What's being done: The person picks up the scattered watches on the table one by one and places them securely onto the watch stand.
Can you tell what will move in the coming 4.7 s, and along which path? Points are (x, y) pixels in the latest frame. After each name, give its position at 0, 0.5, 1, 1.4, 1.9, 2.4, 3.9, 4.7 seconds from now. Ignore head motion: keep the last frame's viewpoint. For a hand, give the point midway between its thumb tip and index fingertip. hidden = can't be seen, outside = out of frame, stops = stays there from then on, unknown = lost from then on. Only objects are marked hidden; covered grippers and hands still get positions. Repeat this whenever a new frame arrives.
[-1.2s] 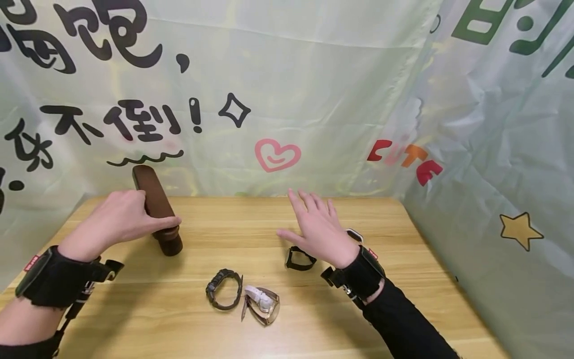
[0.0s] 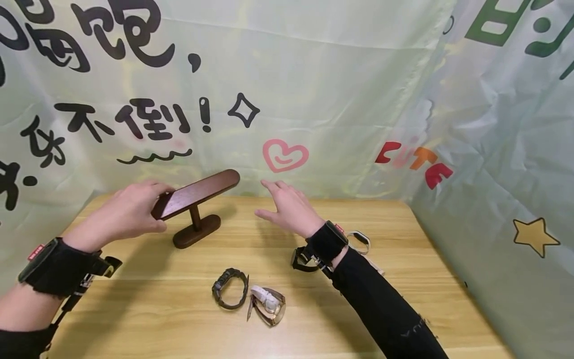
dark wooden watch stand: (195, 197) (205, 197) (203, 199) (225, 198) (263, 199) (277, 201) stops
left hand: (172, 208) (181, 202) (160, 203) (183, 200) (219, 198) (233, 197) (247, 229) (260, 246)
right hand: (262, 196) (253, 189) (251, 190) (273, 191) (310, 196) (326, 201) (309, 247) (308, 253)

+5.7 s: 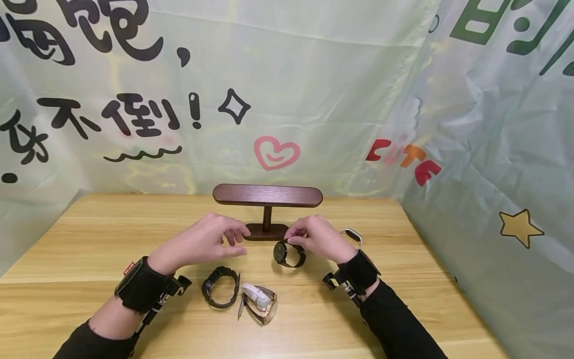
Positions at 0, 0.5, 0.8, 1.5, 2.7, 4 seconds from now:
slim black round watch: (289, 253) (284, 249) (280, 240) (276, 234) (269, 235) (194, 202)
left hand: (252, 248) (259, 242) (263, 236) (273, 234) (273, 238) (200, 204)
right hand: (291, 243) (288, 236) (288, 228) (286, 221) (280, 223) (315, 194)

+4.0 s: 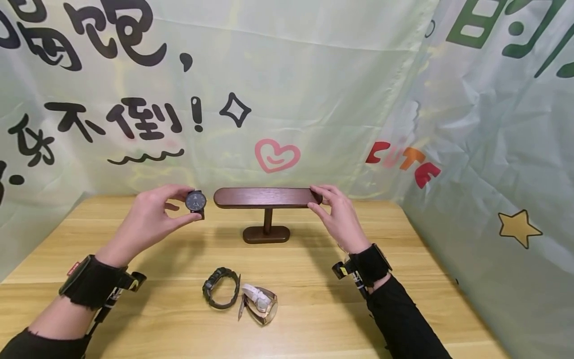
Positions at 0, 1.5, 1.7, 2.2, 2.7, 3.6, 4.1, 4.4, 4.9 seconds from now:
slim black round watch: (196, 202) (222, 196) (226, 196) (236, 197) (249, 196) (261, 196) stops
left hand: (201, 205) (226, 197) (230, 198) (240, 199) (253, 200) (265, 200) stops

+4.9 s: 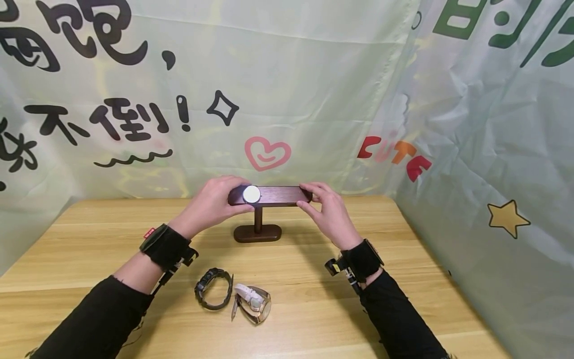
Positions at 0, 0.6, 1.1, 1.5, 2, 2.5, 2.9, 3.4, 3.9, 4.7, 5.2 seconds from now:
chunky black sports watch: (213, 288) (213, 288) (213, 288) (213, 288) (213, 288) (213, 288) (213, 288) (213, 288) (213, 288) (211, 284) (212, 269)
left hand: (256, 199) (256, 199) (251, 198) (233, 196) (200, 213) (208, 258) (211, 281) (213, 289) (217, 291) (218, 289) (220, 272)
right hand: (303, 194) (303, 195) (304, 195) (303, 195) (296, 198) (280, 214) (269, 228) (258, 243) (254, 250) stops

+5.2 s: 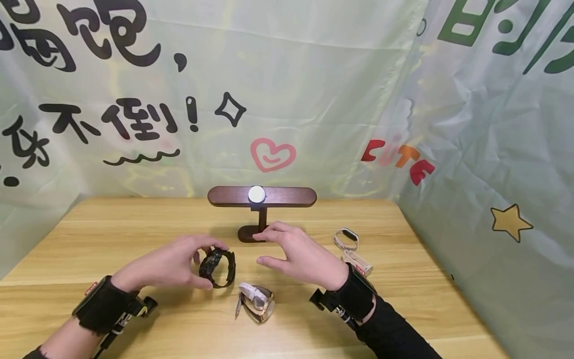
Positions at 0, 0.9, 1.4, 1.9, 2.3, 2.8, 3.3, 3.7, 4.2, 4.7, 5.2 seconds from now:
chunky black sports watch: (217, 267) (228, 248) (236, 250) (239, 252) (244, 247) (258, 236) (277, 218) (299, 204) (325, 190) (323, 196) (305, 198)
left hand: (225, 270) (235, 253) (240, 254) (241, 257) (242, 254) (222, 213) (218, 196) stops
right hand: (259, 250) (253, 245) (248, 250) (246, 254) (251, 250) (264, 240) (283, 223) (305, 206) (331, 191) (329, 197) (312, 199)

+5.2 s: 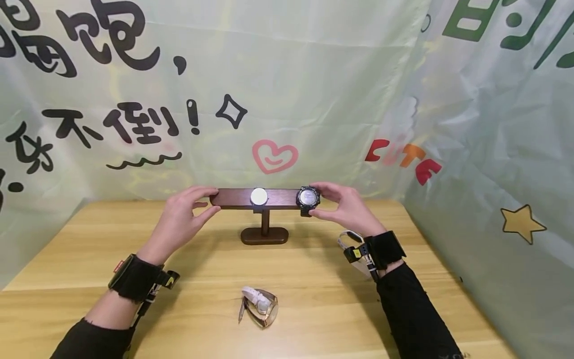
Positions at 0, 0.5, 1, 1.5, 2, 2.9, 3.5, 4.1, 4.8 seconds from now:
chunky black sports watch: (308, 199) (294, 199) (281, 198) stops
left hand: (222, 201) (222, 200) (222, 200) (222, 200) (222, 200) (220, 201) (231, 212) (257, 241) (271, 260)
right hand: (315, 201) (302, 200) (288, 200) (285, 200) (288, 198) (330, 201) (369, 231) (374, 249) (369, 248)

